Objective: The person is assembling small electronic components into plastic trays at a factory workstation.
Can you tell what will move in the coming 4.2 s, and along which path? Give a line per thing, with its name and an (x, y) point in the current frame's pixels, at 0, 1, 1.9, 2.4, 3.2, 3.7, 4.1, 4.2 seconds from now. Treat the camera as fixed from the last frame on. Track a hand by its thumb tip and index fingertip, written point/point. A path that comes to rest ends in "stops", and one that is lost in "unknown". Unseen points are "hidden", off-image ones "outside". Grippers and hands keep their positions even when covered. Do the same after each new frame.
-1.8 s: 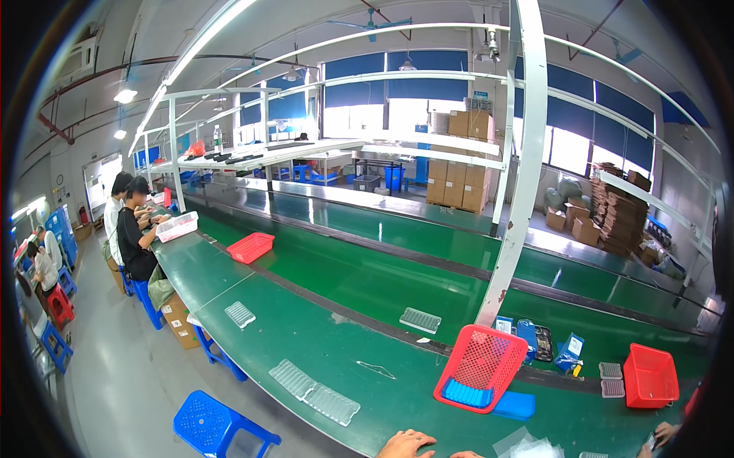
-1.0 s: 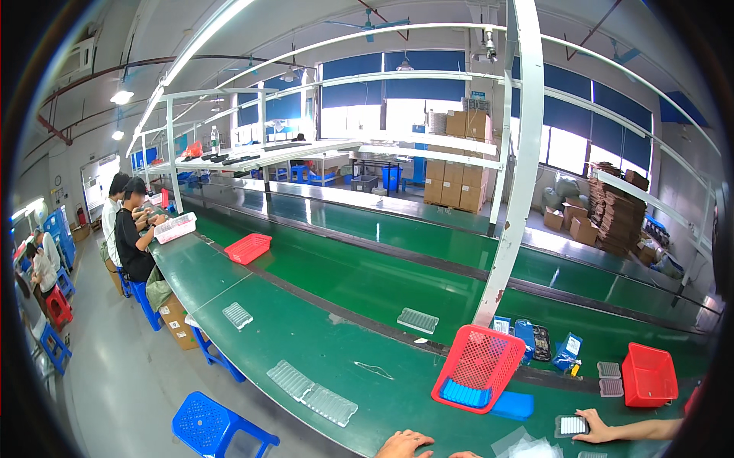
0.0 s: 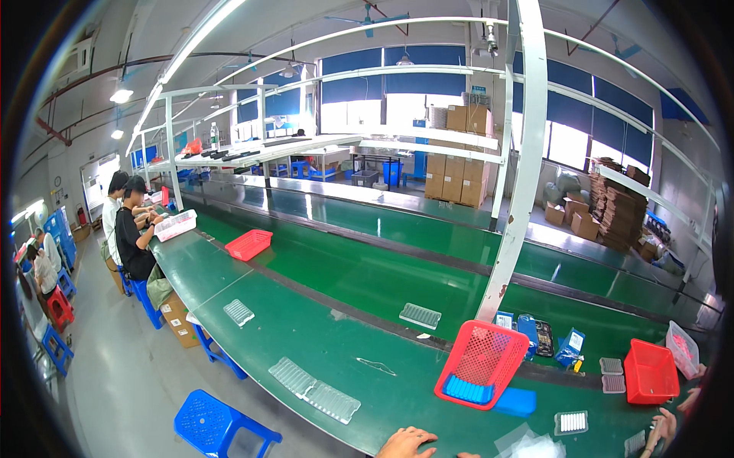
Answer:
clear ribbed plastic tray: (571, 423) (563, 426) (458, 450) stops
blue film sheet: hidden hidden hidden (502, 422) outside outside outside outside
left hand: (434, 450)/(434, 439) (425, 450)/(426, 439) outside/(440, 429) (442, 452)/(444, 429) outside (360, 453)/(363, 451) outside outside
right hand: outside/(460, 456) (571, 435)/(569, 415) (514, 425)/(519, 389) outside/(516, 418) outside (553, 457)/(557, 452) outside outside

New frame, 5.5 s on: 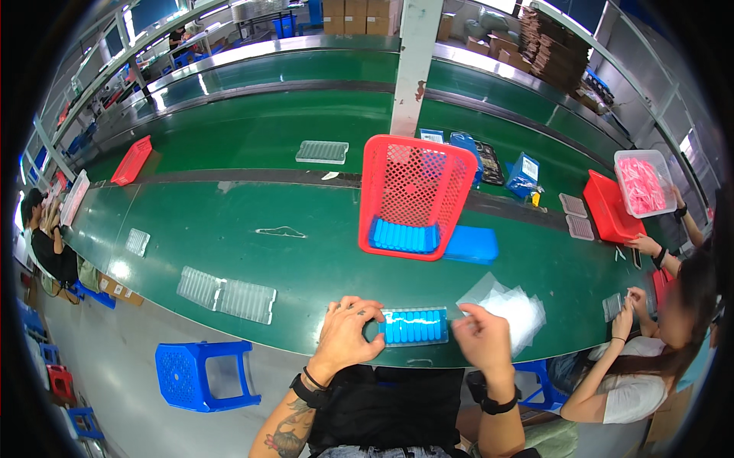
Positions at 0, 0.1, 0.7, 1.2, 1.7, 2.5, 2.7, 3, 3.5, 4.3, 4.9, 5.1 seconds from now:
clear ribbed plastic tray: (413, 329) (413, 329) (410, 328) (410, 326) (398, 328) (580, 316) (606, 321) stops
blue film sheet: (413, 326) (403, 327) (410, 325) (393, 236) (400, 236) stops
clear film sheet: (415, 325) (404, 326) (410, 325) (393, 236) hidden hidden hidden hidden hidden hidden hidden hidden
left hand: (377, 336)/(377, 323) (375, 336)/(376, 323) (383, 343)/(380, 304) (388, 347)/(380, 295) (389, 348)/(386, 304) (365, 328)/(367, 306) (367, 328)/(368, 307) (364, 325)/(366, 306) stops
right hand: (449, 327)/(453, 311) (419, 343)/(418, 321) (444, 336)/(452, 323) (427, 244)/(440, 264) (401, 314)/(412, 280) (563, 323)/(568, 299) (552, 320)/(558, 295) (428, 348)/(425, 335) (394, 330)/(397, 328) (398, 326)/(401, 324) stops

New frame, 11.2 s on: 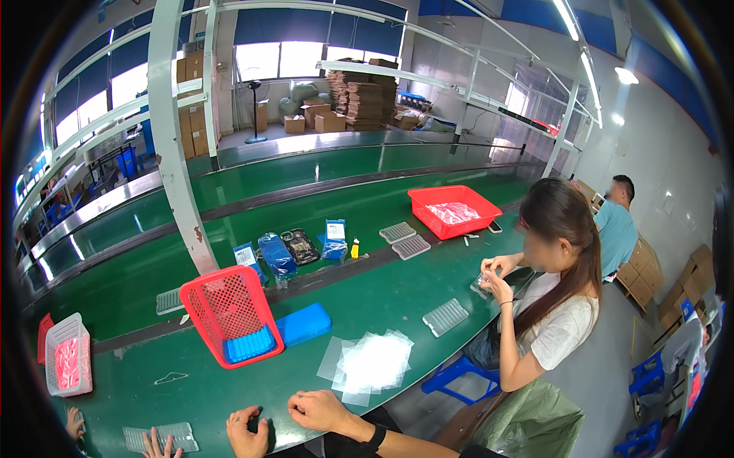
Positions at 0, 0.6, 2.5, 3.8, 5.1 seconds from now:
clear ribbed plastic tray: (482, 286) (482, 286) (482, 286) (385, 301) (292, 411)
left hand: (263, 420)/(256, 408) (263, 421)/(255, 408) (262, 424)/(254, 412) (266, 418)/(259, 409) (293, 431)/(267, 405)

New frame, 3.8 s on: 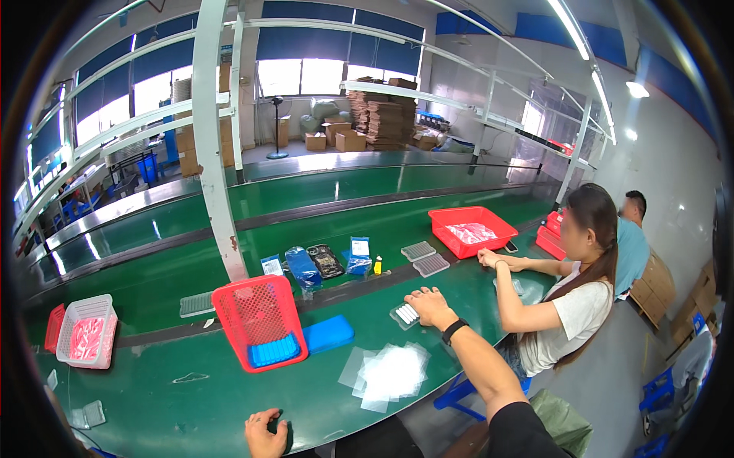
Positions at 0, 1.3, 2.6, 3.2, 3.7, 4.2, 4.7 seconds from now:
clear ribbed plastic tray: (406, 315) (313, 413) stops
blue film sheet: hidden (329, 333) (278, 433) (343, 444) (316, 411) (317, 413) (309, 417)
clear film sheet: hidden hidden (369, 386) (388, 434) (320, 409) (318, 411) (309, 415)
left hand: (284, 421)/(277, 411) (310, 434)/(286, 407) (255, 446)/(250, 446) (310, 452)/(306, 450) (294, 427)/(287, 412) (300, 429)/(295, 421) (299, 430)/(294, 420)
right hand: (422, 316)/(408, 301) (352, 360)/(335, 323) (381, 367)/(377, 369) (374, 431)/(360, 413) (332, 408)/(327, 405) (336, 405)/(332, 404) (320, 431)/(305, 417)

